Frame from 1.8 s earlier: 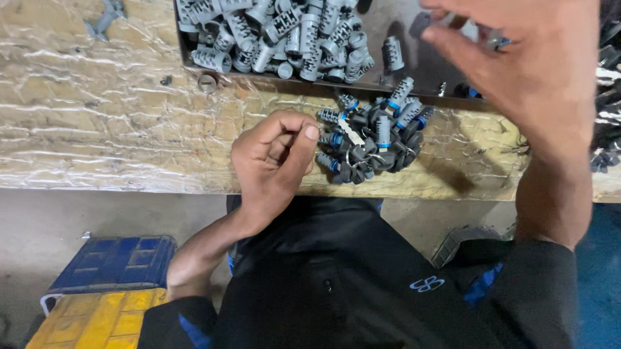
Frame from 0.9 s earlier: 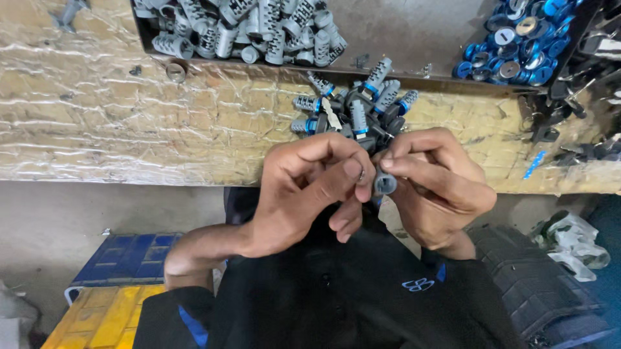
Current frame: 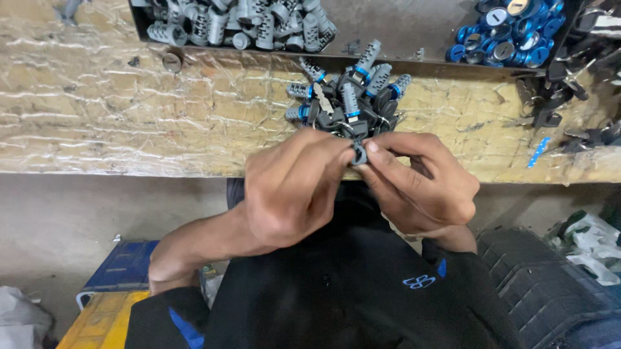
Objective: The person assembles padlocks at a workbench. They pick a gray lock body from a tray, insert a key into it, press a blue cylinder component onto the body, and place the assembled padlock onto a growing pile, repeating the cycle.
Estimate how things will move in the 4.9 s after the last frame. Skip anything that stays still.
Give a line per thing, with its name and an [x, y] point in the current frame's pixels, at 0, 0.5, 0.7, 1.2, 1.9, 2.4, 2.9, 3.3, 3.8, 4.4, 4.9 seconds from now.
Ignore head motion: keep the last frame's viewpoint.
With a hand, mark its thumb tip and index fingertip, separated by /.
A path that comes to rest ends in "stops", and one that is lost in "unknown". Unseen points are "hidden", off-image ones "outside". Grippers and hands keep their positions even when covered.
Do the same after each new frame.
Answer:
gray slotted lock body: [357, 154] [301, 162] [273, 137] [268, 126] [333, 190] [330, 189] [284, 120] [303, 119] [275, 119] [243, 118] [259, 101]
blue lock cap: hidden hidden hidden outside [346, 177] [343, 188] [289, 116] [309, 116] [309, 146] [288, 125] [270, 105]
bunch of black keys with lock cylinders: [349, 100] [349, 100] [349, 100] [349, 100] [349, 100] [349, 100] [345, 105] [346, 112] [346, 109] [339, 114] [338, 112]
left hand: [353, 154]/[348, 146] [305, 157]/[301, 143] [270, 136]/[267, 121] [263, 122]/[259, 111] [340, 177]/[337, 172] [343, 195]/[351, 185] [293, 115]/[293, 105] [312, 121]/[319, 112] [306, 146]/[306, 125] [255, 130]/[269, 121] [252, 108]/[250, 94]
right hand: [362, 158]/[370, 148] [468, 54]/[474, 56] outside outside [351, 177]/[356, 166] [332, 199]/[341, 191] [333, 134]/[344, 107] [359, 129]/[360, 123] [327, 139]/[330, 131] [438, 114]/[443, 94] [387, 131]/[396, 109]

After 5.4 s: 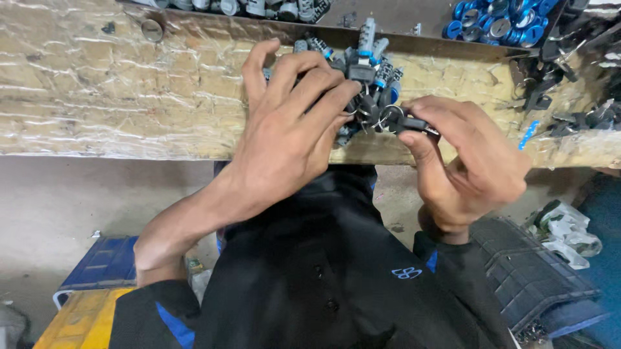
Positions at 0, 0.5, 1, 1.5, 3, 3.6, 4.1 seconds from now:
bunch of black keys with lock cylinders: [357, 89] [357, 92] [354, 89] [340, 88] [340, 86] [348, 95] [341, 95]
left hand: [343, 117]/[352, 86] [337, 120]/[347, 96] [339, 115]/[344, 95] [350, 127]/[332, 121] [332, 115]/[328, 104] [323, 112]/[316, 102] [276, 90]/[266, 72]
right hand: [397, 120]/[423, 104] [388, 117]/[422, 81] [370, 104]/[389, 85] [390, 108]/[403, 90] [385, 106]/[393, 104] [394, 70]/[400, 73] outside

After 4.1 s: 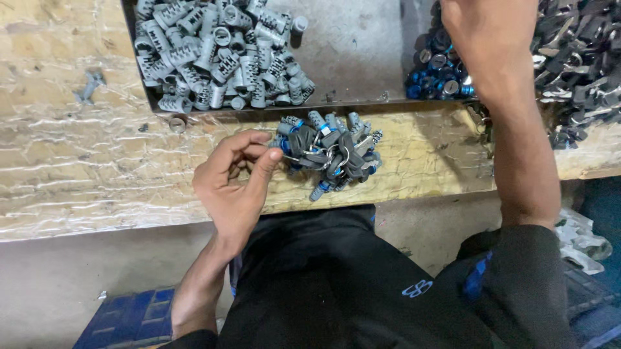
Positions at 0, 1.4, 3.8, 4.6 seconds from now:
left hand: [273, 151]/[263, 138] [265, 156]/[268, 151] [261, 148]/[265, 144] [325, 185]/[333, 181]
right hand: [457, 7]/[455, 8] outside/[415, 2] unknown

